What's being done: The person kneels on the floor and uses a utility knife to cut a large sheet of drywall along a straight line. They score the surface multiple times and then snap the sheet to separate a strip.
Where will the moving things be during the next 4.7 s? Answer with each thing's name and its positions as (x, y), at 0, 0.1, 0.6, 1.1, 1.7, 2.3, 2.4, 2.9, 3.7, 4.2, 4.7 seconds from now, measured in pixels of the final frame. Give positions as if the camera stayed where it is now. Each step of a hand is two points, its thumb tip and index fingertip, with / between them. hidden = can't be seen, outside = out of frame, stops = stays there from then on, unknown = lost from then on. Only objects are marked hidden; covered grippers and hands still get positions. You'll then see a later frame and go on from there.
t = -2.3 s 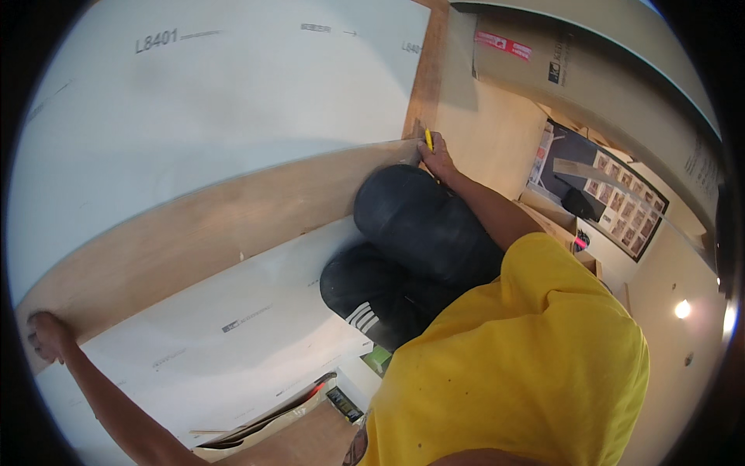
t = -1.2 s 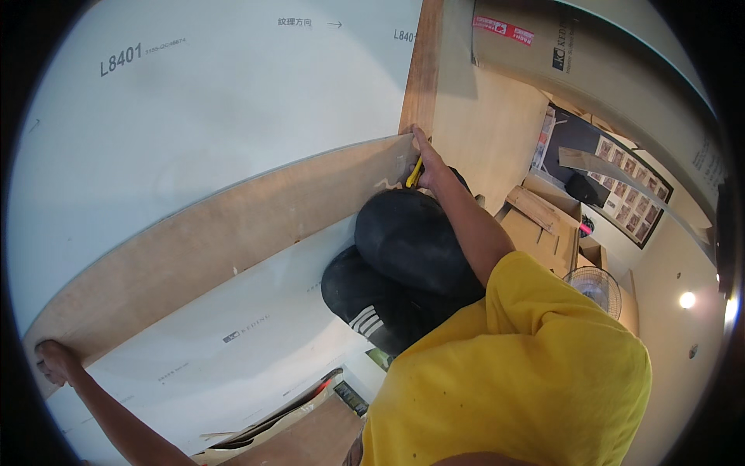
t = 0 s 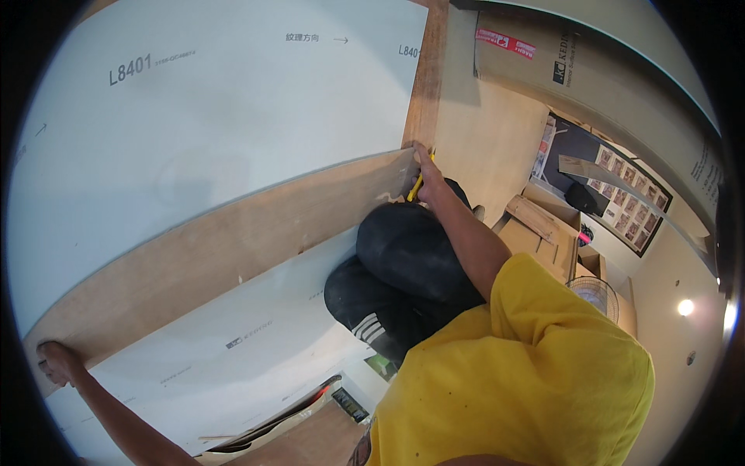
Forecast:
yellow utility knife: (417, 184) (416, 184) (418, 183) (427, 162) (445, 150) hidden hidden hidden hidden hidden hidden
long plywood straightedge: (215, 248) (215, 247) (216, 247) (215, 254) (90, 322) (87, 321) (87, 321) (87, 321) (67, 339) (68, 339) (46, 351)
right hand: (415, 140)/(409, 158) (415, 140)/(407, 156) (415, 140)/(410, 157) (416, 143)/(410, 155) (435, 147)/(426, 159) unknown

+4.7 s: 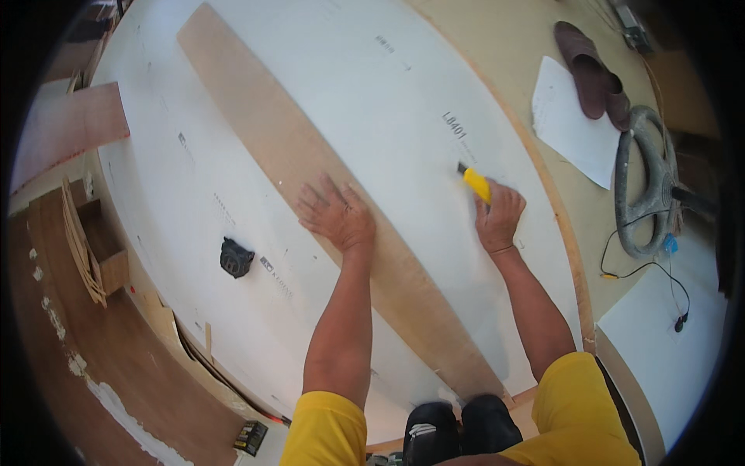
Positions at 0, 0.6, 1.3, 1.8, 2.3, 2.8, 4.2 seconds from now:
yellow utility knife: (475, 182) (301, 96) (294, 96) (368, 190) (299, 100) stops
right hand: (473, 192)/(480, 172) (310, 111)/(318, 111) (310, 117)/(313, 109) (375, 205)/(387, 202) (308, 114)/(318, 115) stops

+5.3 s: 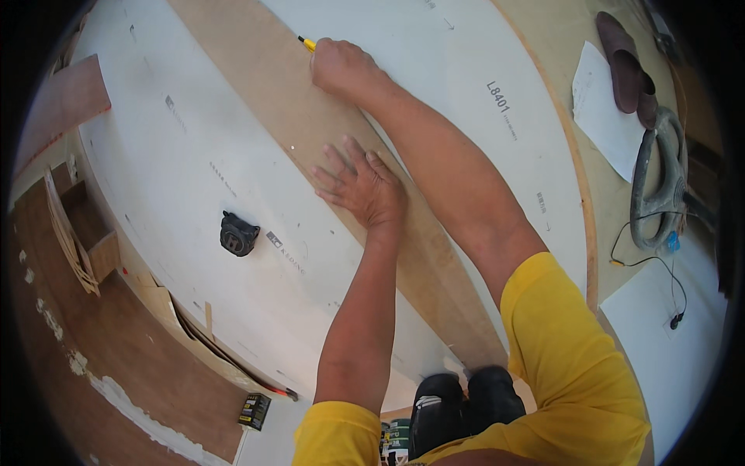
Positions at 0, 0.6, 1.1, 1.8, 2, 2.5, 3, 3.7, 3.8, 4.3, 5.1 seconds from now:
yellow utility knife: (310, 45) (382, 131) (324, 46) (325, 62) (389, 143) (391, 145) (424, 193) (389, 138) (386, 136) (431, 205) (368, 112)
left hand: (371, 155)/(345, 139) (370, 149)/(344, 130) (370, 152)/(343, 134) (371, 150)/(344, 132) (370, 147)/(342, 130) (409, 190)/(381, 166) (442, 255)/(427, 234) stops
right hand: (326, 63)/(329, 62) (387, 149)/(398, 144) (332, 61)/(344, 66) (342, 90)/(345, 83) (394, 159)/(404, 156) (405, 169)/(405, 161) (434, 218)/(435, 207) (400, 160)/(407, 160) (398, 156)/(403, 154) (442, 230)/(444, 221) (383, 133)/(387, 127)

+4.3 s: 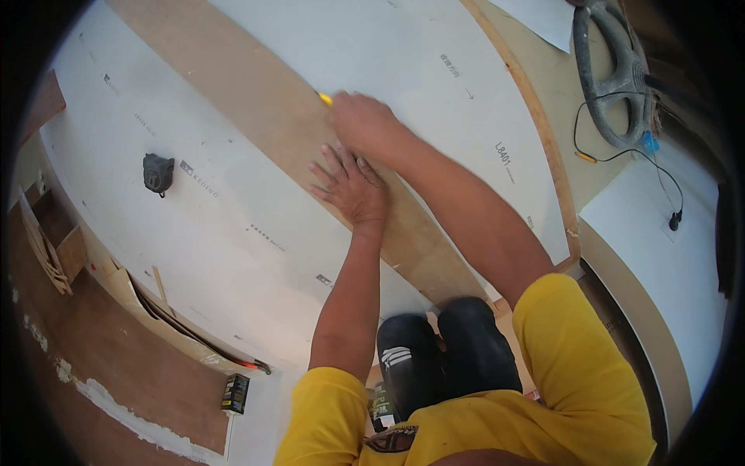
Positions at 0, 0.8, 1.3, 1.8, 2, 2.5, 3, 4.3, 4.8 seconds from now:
yellow utility knife: (326, 99) (254, 33) (316, 89) (364, 133) (360, 125) (446, 235) (566, 268) (552, 314) (423, 180)
right hand: (342, 121)/(346, 115) (268, 46)/(276, 44) (332, 113)/(338, 106) (376, 151)/(380, 143) (378, 151)/(374, 142) (451, 247)/(456, 242) (551, 258)/(552, 259) (542, 309)/(547, 305) (429, 196)/(433, 191)

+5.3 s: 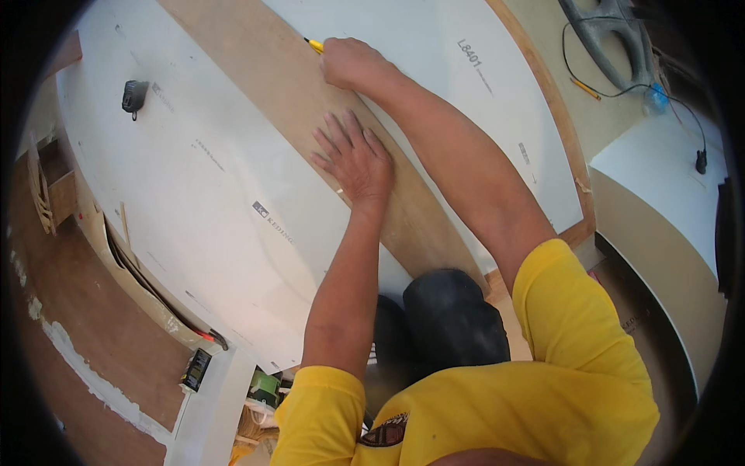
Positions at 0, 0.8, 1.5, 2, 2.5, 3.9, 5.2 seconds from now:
yellow utility knife: (315, 45) (435, 197) (488, 289) (370, 94) (312, 41) (488, 288) (326, 60)
right hand: (332, 67)/(333, 60) (444, 216)/(450, 214) (491, 302)/(496, 295) (381, 114)/(390, 111) (332, 66)/(332, 56) (490, 297)/(495, 294) (346, 86)/(345, 81)

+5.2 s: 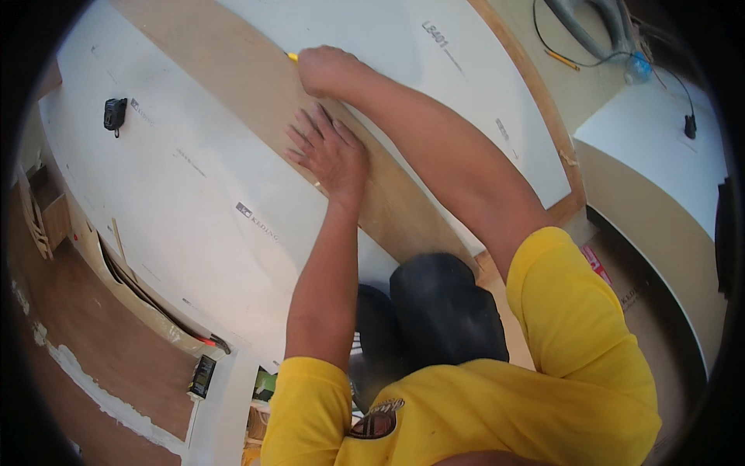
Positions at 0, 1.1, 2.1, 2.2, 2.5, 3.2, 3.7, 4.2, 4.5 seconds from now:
yellow utility knife: (293, 57) (480, 270) (258, 24) (259, 24) (289, 51) (460, 238) (491, 273) (546, 249) (628, 286)
white sheet section marked L8401: (359, 21) (359, 21) (359, 21) (359, 21) (359, 21) (359, 21) (359, 21) (432, 119) (443, 107)
right hand: (315, 80)/(315, 76) (484, 281)/(488, 277) (274, 39)/(280, 36) (275, 41)/(279, 37) (310, 74)/(307, 67) (462, 249)/(471, 247) (491, 276)/(496, 272) (525, 244)/(531, 253) (599, 279)/(599, 272)

